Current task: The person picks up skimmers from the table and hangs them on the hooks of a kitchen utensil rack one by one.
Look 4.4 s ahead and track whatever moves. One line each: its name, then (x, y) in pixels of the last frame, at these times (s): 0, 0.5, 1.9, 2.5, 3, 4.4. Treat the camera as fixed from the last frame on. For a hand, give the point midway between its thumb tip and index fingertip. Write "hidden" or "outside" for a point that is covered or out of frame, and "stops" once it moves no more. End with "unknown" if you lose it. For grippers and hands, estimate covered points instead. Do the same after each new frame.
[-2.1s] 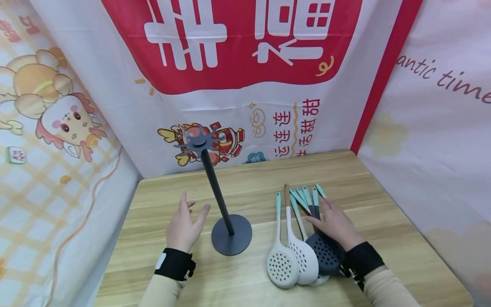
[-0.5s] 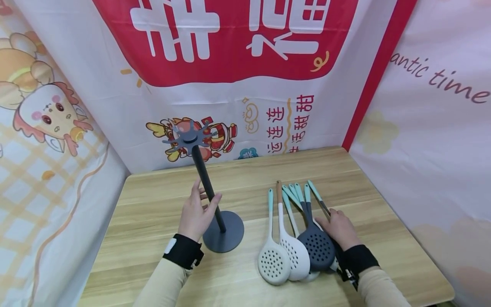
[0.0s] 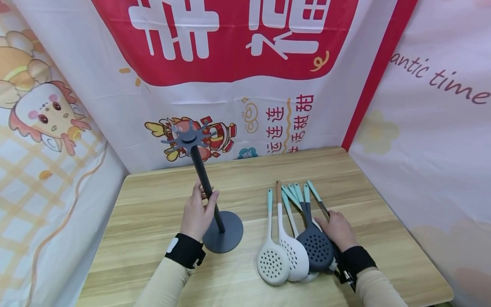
dark gray skimmer with mint handle: (328, 214) (328, 215) (326, 210) (323, 206) (316, 204) (294, 199)
right hand: (320, 216) (321, 219) (320, 209) (316, 205) (308, 199) (287, 200)

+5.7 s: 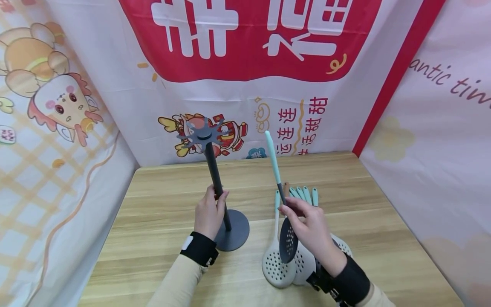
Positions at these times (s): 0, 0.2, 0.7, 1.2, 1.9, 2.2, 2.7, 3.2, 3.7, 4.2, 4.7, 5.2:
dark gray skimmer with mint handle: (283, 198) (279, 196) (273, 194) (269, 194) (262, 193) (261, 193) (261, 193) (261, 192) (263, 193) (263, 193) (261, 194) (256, 193)
right hand: (278, 203) (274, 201) (268, 200) (264, 200) (256, 198) (255, 198) (255, 196) (254, 197) (257, 198) (256, 198) (255, 199) (251, 199)

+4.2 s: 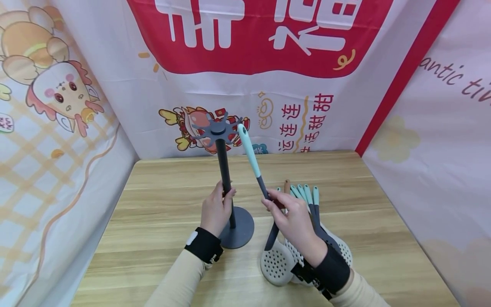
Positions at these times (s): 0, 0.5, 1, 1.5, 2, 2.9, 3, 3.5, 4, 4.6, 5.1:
dark gray skimmer with mint handle: (265, 192) (264, 192) (258, 192) (251, 188) (249, 184) (244, 184) stops
right hand: (259, 197) (257, 198) (253, 197) (246, 192) (245, 188) (238, 189) (238, 189) (238, 191) (239, 192) (240, 191) (260, 189)

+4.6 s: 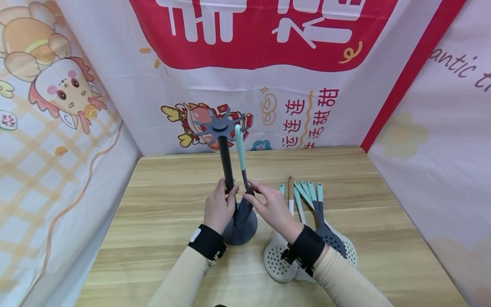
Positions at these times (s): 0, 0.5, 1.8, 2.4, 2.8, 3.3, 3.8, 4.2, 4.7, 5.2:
right hand: (242, 188) (263, 186) (312, 197) (312, 203) (310, 211) (312, 213) (313, 214) (314, 210) (316, 204) (319, 199)

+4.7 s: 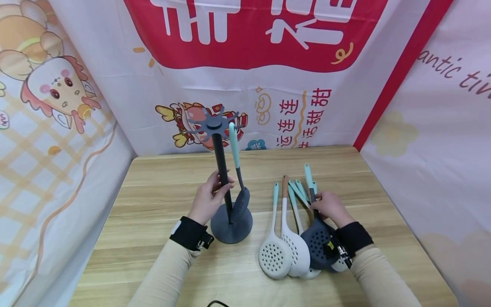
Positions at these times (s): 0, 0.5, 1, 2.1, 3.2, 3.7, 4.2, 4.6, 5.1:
dark gray skimmer with mint handle: (315, 207) (317, 203) (317, 194) (299, 183) (285, 186) (282, 187) (281, 187) stops
right hand: (309, 202) (313, 197) (311, 190) (293, 179) (278, 186) (276, 186) (275, 187) stops

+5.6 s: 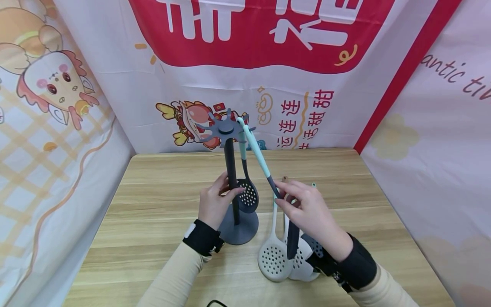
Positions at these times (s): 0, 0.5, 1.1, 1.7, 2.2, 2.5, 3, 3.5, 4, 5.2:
dark gray skimmer with mint handle: (276, 191) (273, 191) (264, 189) (258, 187) (255, 184) (254, 183) (251, 183) (250, 182) stops
right hand: (270, 191) (267, 192) (259, 194) (252, 189) (250, 186) (249, 186) (247, 184) (245, 181) (245, 179) (255, 180)

